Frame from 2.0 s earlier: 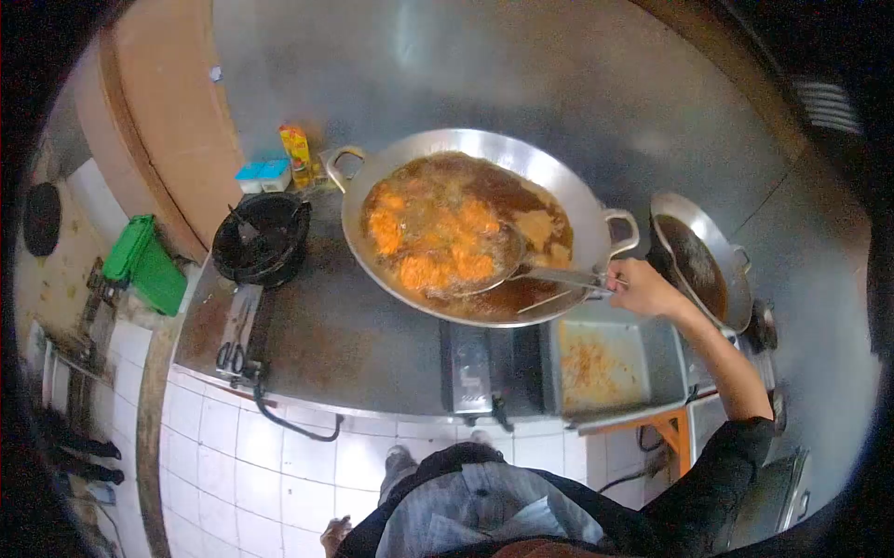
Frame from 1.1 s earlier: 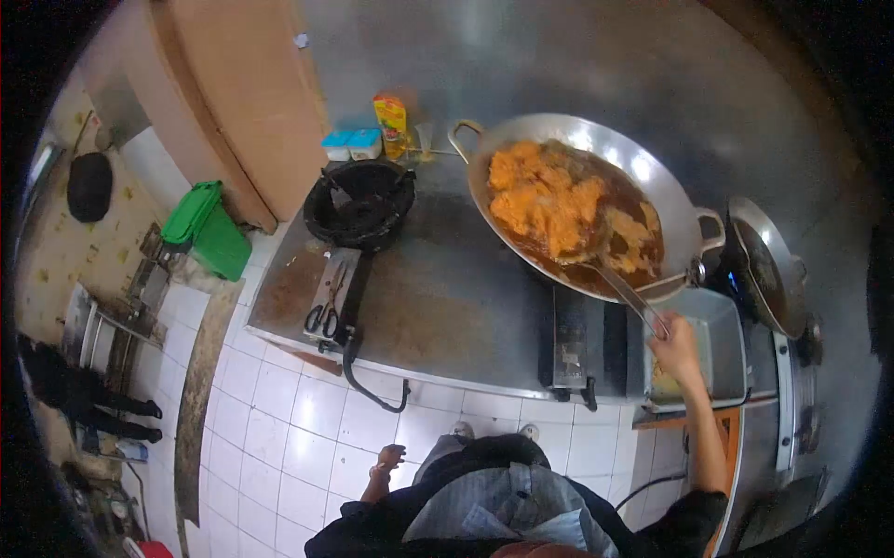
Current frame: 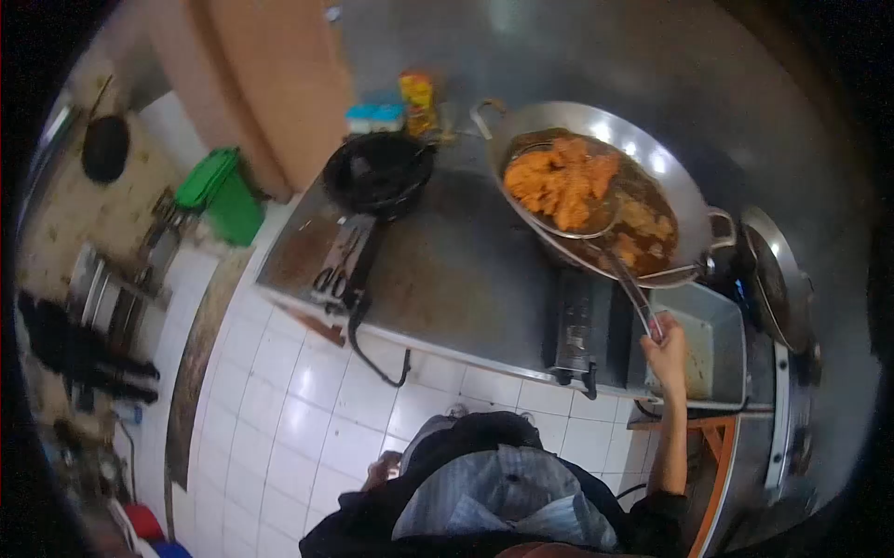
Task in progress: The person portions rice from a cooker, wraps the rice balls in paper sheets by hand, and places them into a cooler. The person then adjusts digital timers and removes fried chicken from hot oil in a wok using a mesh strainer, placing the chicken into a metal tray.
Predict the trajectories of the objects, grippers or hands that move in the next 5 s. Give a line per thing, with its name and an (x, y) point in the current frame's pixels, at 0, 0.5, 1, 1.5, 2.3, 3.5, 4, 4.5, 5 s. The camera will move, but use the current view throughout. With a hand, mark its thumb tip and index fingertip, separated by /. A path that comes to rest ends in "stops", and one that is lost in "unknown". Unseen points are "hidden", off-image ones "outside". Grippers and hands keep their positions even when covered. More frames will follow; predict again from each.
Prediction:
metal mesh strainer: (564, 193) (588, 192) (598, 191) (596, 191) (604, 193) (636, 157) (611, 190) (696, 213) (789, 233)
large batch of fried chicken: (559, 181) (568, 178) (569, 172) (567, 172) (568, 172) (608, 132) (575, 172) (614, 160) (705, 151)
left hand: (401, 456)/(404, 454) (413, 414)/(414, 409) (429, 420)/(427, 418) (520, 217)/(521, 200) (511, 388)/(515, 379) (689, 297)/(690, 296) (668, 302)/(666, 292) (714, 324)/(710, 306) (783, 362)/(783, 338)
right hand: (648, 338)/(655, 327) (641, 352)/(650, 346) (637, 354)/(647, 349) (637, 354)/(648, 348) (637, 353)/(648, 348) (671, 304)/(681, 285) (652, 327)/(657, 305) (699, 346)/(708, 326) (770, 378)/(775, 360)

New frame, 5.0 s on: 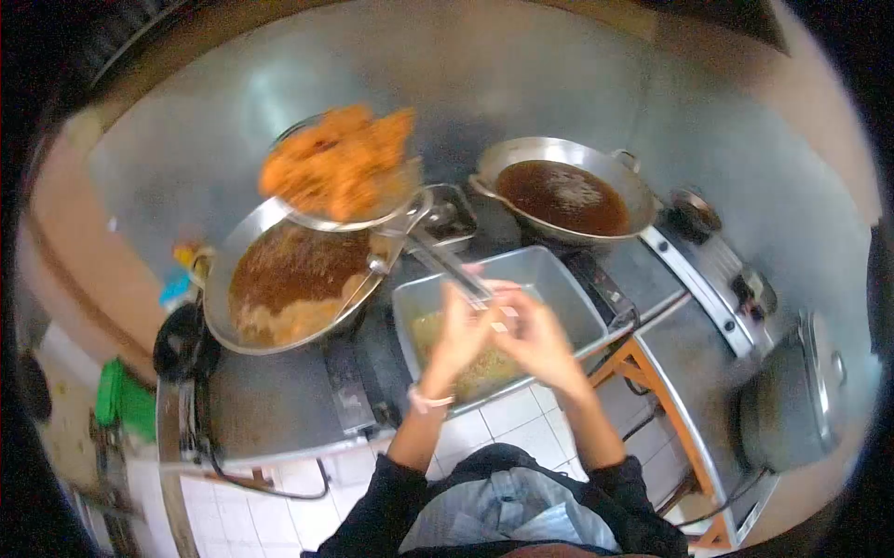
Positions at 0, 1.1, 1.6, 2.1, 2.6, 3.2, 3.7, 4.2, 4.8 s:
metal mesh strainer: (349, 179) (477, 270) (367, 169) (288, 249) (237, 266) (236, 267) (221, 269) (244, 265) (261, 276)
large batch of fried chicken: (337, 162) (451, 352) stops
smaller batch of fried chicken: hidden hidden hidden hidden (244, 261) (241, 258) (236, 261) (262, 255) (269, 267)
left hand: (502, 299)/(482, 272) (591, 367)/(594, 329) (381, 440)/(424, 414) (267, 420)/(303, 400) (259, 430)/(277, 408) (247, 456)/(262, 430) (246, 467)/(257, 439) (315, 398)/(338, 372) (353, 389)/(353, 371)
right hand: (493, 333)/(491, 305) (621, 363)/(626, 341) (508, 244)/(513, 216) (372, 251)/(371, 239) (314, 292)/(316, 278) (320, 297)/(322, 288) (306, 308)/(307, 299) (338, 360)/(341, 347) (343, 401)/(347, 386)

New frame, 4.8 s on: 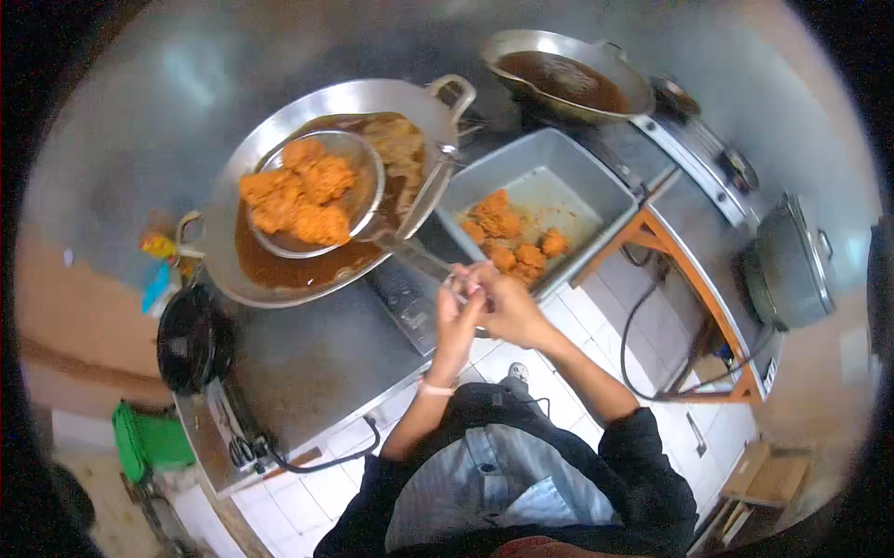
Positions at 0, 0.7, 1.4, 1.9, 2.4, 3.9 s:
metal mesh strainer: (316, 193) (330, 187) (275, 188) (247, 150) (338, 61) (505, 58)
smaller batch of fried chicken: (298, 193) (295, 189) (273, 178) (260, 127) (292, 65) (516, 225)
left hand: (481, 289)/(470, 270) (480, 300)/(464, 272) (470, 260)/(442, 228) (470, 244)/(436, 203) (592, 189)/(557, 150) (590, 331)/(595, 305)
right hand: (471, 308)/(470, 289) (468, 317)/(468, 295) (457, 279)/(457, 259) (450, 267)/(440, 237) (583, 214)/(572, 182) (657, 175)/(662, 166)

